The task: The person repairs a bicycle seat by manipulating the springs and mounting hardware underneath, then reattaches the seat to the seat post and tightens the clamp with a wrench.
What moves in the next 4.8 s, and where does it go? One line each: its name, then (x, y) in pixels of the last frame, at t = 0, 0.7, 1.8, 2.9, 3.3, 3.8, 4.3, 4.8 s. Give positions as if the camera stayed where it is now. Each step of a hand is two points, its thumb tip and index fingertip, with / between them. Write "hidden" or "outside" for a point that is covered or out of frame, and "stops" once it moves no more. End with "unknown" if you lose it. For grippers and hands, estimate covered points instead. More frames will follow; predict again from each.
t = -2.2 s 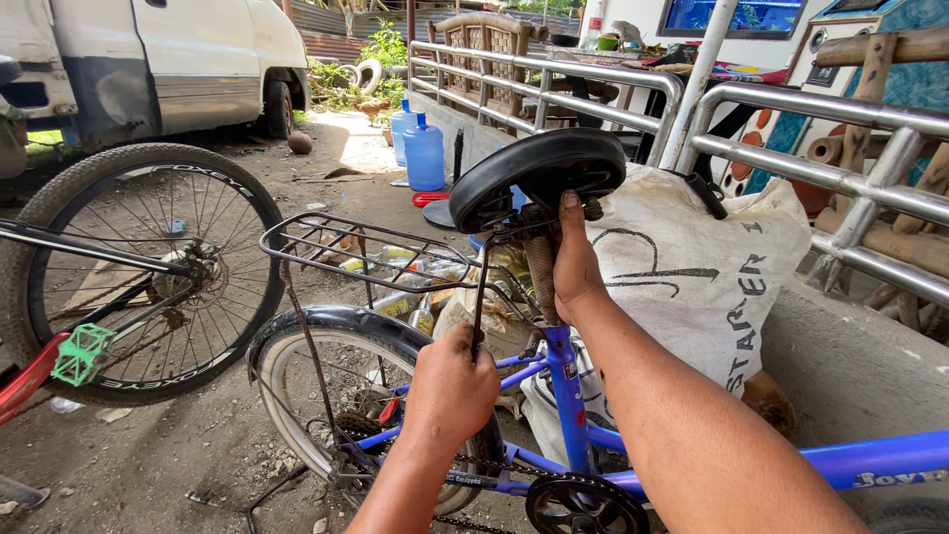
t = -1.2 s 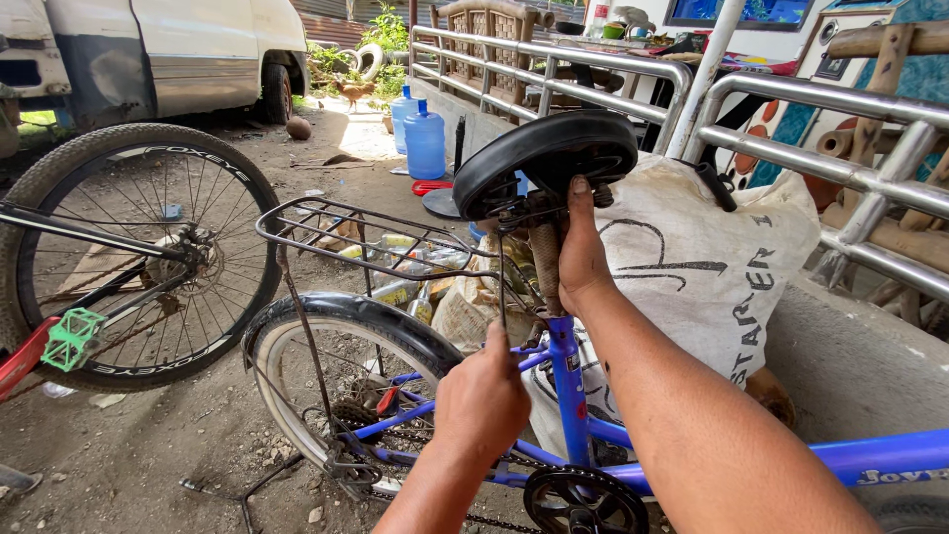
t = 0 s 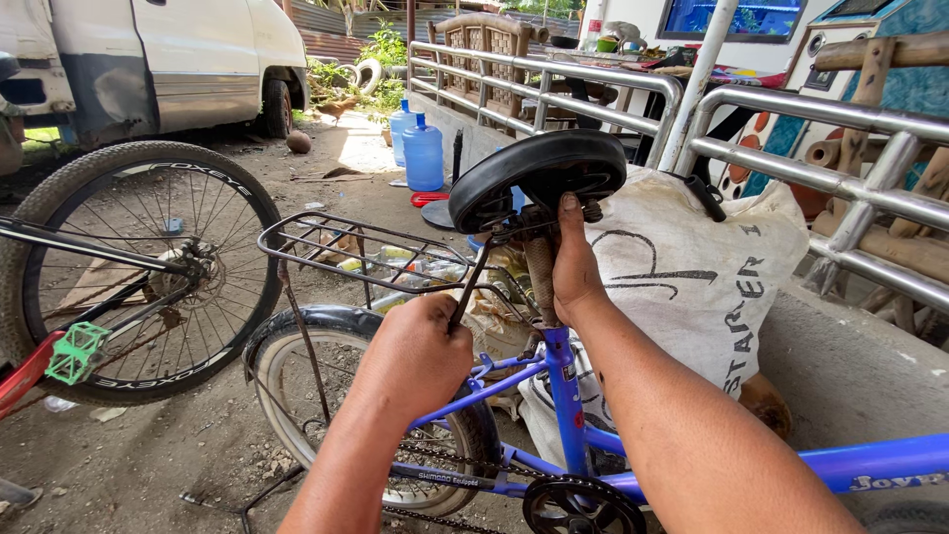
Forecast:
dark L-shaped socket wrench: (469, 289) (478, 283) (483, 317) (473, 277) (472, 273) (480, 274) (485, 295) (492, 310)
left hand: (461, 327)/(454, 333) (479, 311)/(472, 319) (486, 361)/(483, 360) (474, 315)/(467, 325) (460, 312)/(457, 325) (483, 309)/(477, 332) (490, 327)/(484, 341) (498, 376)/(489, 353)

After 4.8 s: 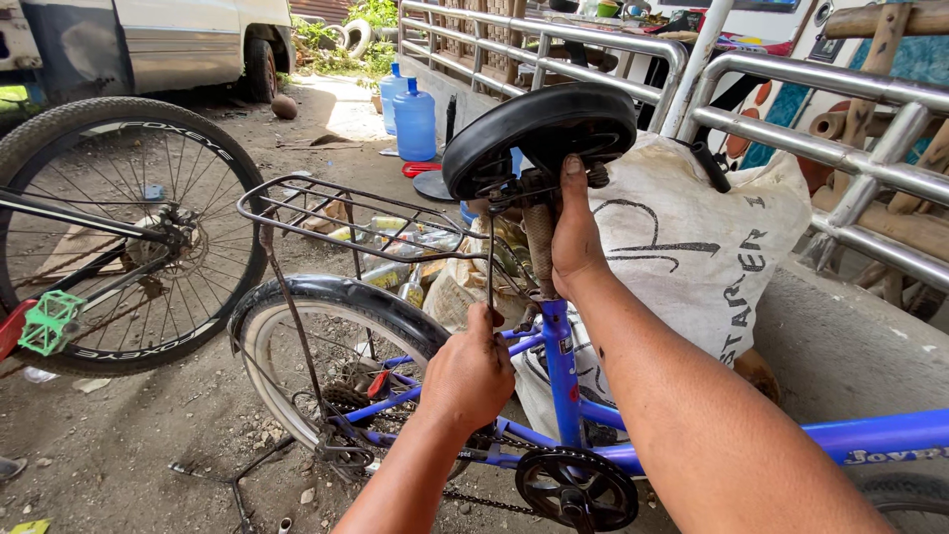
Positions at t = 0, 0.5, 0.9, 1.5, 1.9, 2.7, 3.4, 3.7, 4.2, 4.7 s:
dark L-shaped socket wrench: (491, 276) (465, 278) (479, 272) (474, 259) (487, 250) (440, 350) (502, 67) (509, 87) (502, 67) (554, 45)
black bicycle seat: (538, 133) (536, 133) (538, 136) (536, 136) (538, 137) (536, 143) (544, 141) (543, 140) (523, 125) (513, 138)
left hand: (496, 344)/(487, 321) (483, 336)/(478, 328) (496, 326)/(488, 326) (478, 310)/(467, 322) (498, 298)/(479, 324) (454, 350)/(447, 347) (499, 145)/(486, 103) (498, 173)/(485, 110) (473, 174)/(475, 100) (483, 164)/(487, 103)
right hand: (576, 159)/(521, 165) (576, 161)/(529, 164) (574, 160)/(526, 167) (573, 160)/(526, 169) (575, 164)/(530, 167) (571, 166)/(522, 173) (553, 181)/(508, 192) (543, 189)/(529, 200) (500, 128)/(524, 60) (532, 77)/(528, 69)

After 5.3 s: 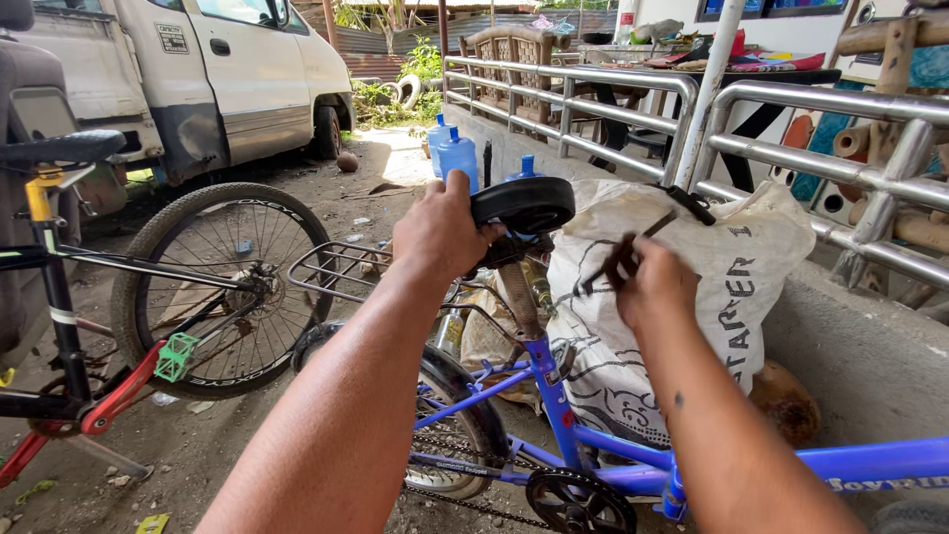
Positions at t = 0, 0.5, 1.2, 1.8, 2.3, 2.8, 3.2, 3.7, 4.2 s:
dark L-shaped socket wrench: (629, 248) (567, 267) (557, 285) (551, 277) (554, 269) (558, 273) (555, 273) stops
left hand: (494, 235)/(461, 195) (485, 222)/(458, 186) (463, 230)/(452, 194) (467, 240)/(461, 174) (471, 248)/(456, 178) (474, 249)/(453, 179) (470, 248)/(452, 180) (473, 248)/(453, 176) (479, 222)/(470, 178)
right hand: (638, 235)/(632, 232) (568, 290)/(561, 273) (567, 294)/(554, 292) (560, 295)/(545, 291) (561, 286)/(557, 275) (563, 284)/(560, 268) (561, 280)/(556, 263) (554, 289)/(549, 274) (558, 288)/(544, 284)

